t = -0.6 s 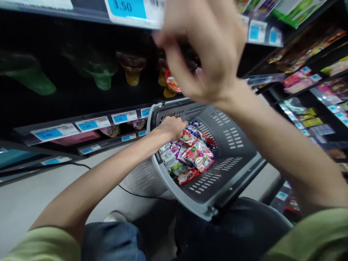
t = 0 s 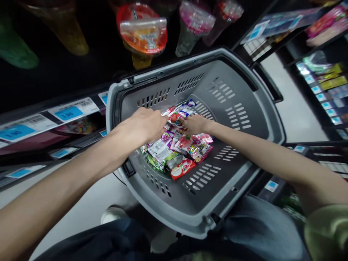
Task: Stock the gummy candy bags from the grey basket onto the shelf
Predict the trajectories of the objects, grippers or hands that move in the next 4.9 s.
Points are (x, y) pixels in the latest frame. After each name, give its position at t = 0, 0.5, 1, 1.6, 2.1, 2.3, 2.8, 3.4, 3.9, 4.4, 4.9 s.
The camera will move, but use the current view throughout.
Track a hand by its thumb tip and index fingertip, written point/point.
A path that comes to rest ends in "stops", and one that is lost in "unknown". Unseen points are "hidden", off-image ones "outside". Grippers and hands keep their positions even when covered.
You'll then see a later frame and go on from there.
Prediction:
red strawberry gummy bag: (177, 120) (176, 111) (183, 91) (183, 90) (188, 93) (187, 96) (187, 97) (186, 98) stops
left hand: (164, 128)/(159, 125) (169, 132)/(174, 120) (174, 124)/(182, 91) (172, 113)/(183, 80) (177, 126)/(178, 94) (174, 128)/(173, 95) (170, 126)/(170, 99) (170, 127)/(169, 100) (169, 126)/(171, 95) (170, 125)/(170, 86) (171, 126)/(166, 80)
right hand: (183, 131)/(181, 120) (176, 116)/(174, 116) (187, 95)/(187, 74) (194, 88)/(183, 85) (208, 77)/(198, 74) (207, 78)/(202, 78) (205, 80)/(204, 87) (202, 81)/(213, 97) (202, 81)/(215, 98) (201, 81)/(214, 98) (199, 85)/(203, 94)

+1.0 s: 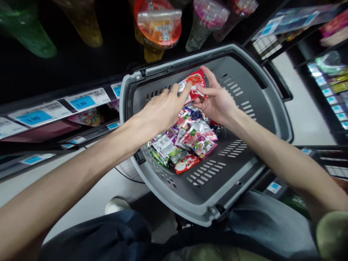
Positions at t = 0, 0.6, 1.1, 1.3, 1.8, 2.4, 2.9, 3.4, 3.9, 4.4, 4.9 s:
red strawberry gummy bag: (192, 86) (193, 84) (198, 87) (196, 90) (196, 92) (195, 92) (195, 92) (195, 92) (193, 93) (195, 90) (199, 78)
left hand: (182, 117)/(192, 85) (182, 106)/(194, 74) (186, 119)/(187, 88) (182, 121)/(183, 89) (178, 120)/(179, 93) (178, 121)/(178, 94) (177, 120)/(180, 89) (178, 119)/(180, 79) (179, 120)/(176, 74) (186, 125)/(191, 63) (191, 89)/(192, 86)
right hand: (196, 89)/(197, 69) (205, 81)/(193, 79) (220, 70)/(209, 68) (219, 71)/(213, 71) (216, 73)/(214, 81) (214, 74)/(223, 91) (214, 74)/(225, 92) (213, 74)/(224, 92) (211, 78)/(213, 88) (214, 72)/(212, 61) (222, 64)/(206, 67)

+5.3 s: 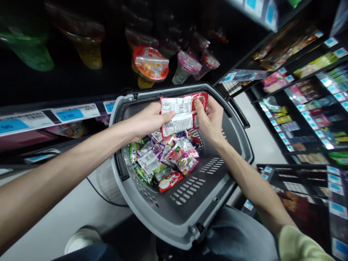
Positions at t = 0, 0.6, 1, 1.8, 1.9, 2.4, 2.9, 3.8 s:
red strawberry gummy bag: (182, 113) (185, 116) (185, 116) (185, 115) (185, 115) (185, 115) (185, 113) (189, 108)
left hand: (178, 115)/(183, 112) (171, 118)/(176, 107) (171, 118)/(176, 108) (171, 118)/(175, 108) (172, 118)/(175, 108) (173, 118)/(175, 107) (170, 116)/(172, 106) (170, 111)/(173, 101)
right hand: (200, 100)/(192, 101) (203, 98)/(196, 105) (202, 98)/(197, 106) (203, 98)/(197, 105) (203, 97)/(197, 104) (203, 98)/(197, 104) (209, 97)/(201, 96) (220, 94)/(203, 93)

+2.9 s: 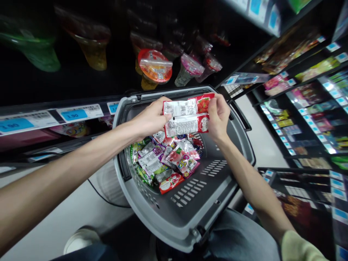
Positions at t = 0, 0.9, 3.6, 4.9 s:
red strawberry gummy bag: (188, 115) (192, 110) hidden hidden
left hand: (172, 118)/(175, 108) (172, 112)/(175, 103) (165, 137)/(169, 126) (162, 138)/(167, 128)
right hand: (212, 99)/(203, 99) (223, 97)/(206, 96) unknown

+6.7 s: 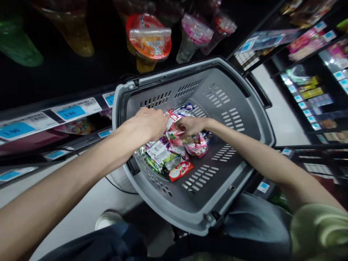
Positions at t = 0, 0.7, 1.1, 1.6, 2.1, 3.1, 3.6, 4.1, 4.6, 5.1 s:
pink peach gummy bag: hidden hidden hidden hidden (188, 120) (186, 117) (174, 116) (186, 108) (189, 117) (193, 112)
left hand: (164, 128)/(161, 125) (158, 133)/(159, 130) (158, 134)/(158, 132) (158, 134)/(157, 133) (170, 129)/(171, 123) (165, 132)/(167, 130) (160, 122)/(167, 108) (166, 131)/(174, 126) (186, 132)/(182, 112) (184, 130)/(202, 88)
right hand: (182, 137)/(183, 131) (184, 143)/(180, 126) (192, 144)/(182, 129) (195, 132)/(187, 122) (192, 129)/(178, 118) (183, 119)/(182, 117) (192, 125)/(190, 117) (187, 104)/(187, 99) (187, 90)/(188, 101) (195, 79)/(199, 97)

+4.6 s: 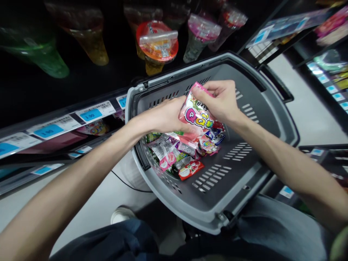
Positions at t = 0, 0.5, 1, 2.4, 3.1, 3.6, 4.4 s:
pink peach gummy bag: (197, 115) (201, 109) (201, 74) (198, 88) (199, 88) (206, 82) (193, 67)
left hand: (195, 129)/(190, 110) (192, 127)/(210, 84) (188, 111)/(198, 66) (186, 113)/(185, 67) (188, 116)/(189, 71) (187, 109)/(200, 72) (199, 81)/(202, 75)
right hand: (194, 88)/(196, 99) (202, 76)/(207, 94) (220, 64)/(203, 81) (211, 77)/(210, 99) (211, 77)/(212, 101) (217, 70)/(203, 87) (213, 73)/(223, 75)

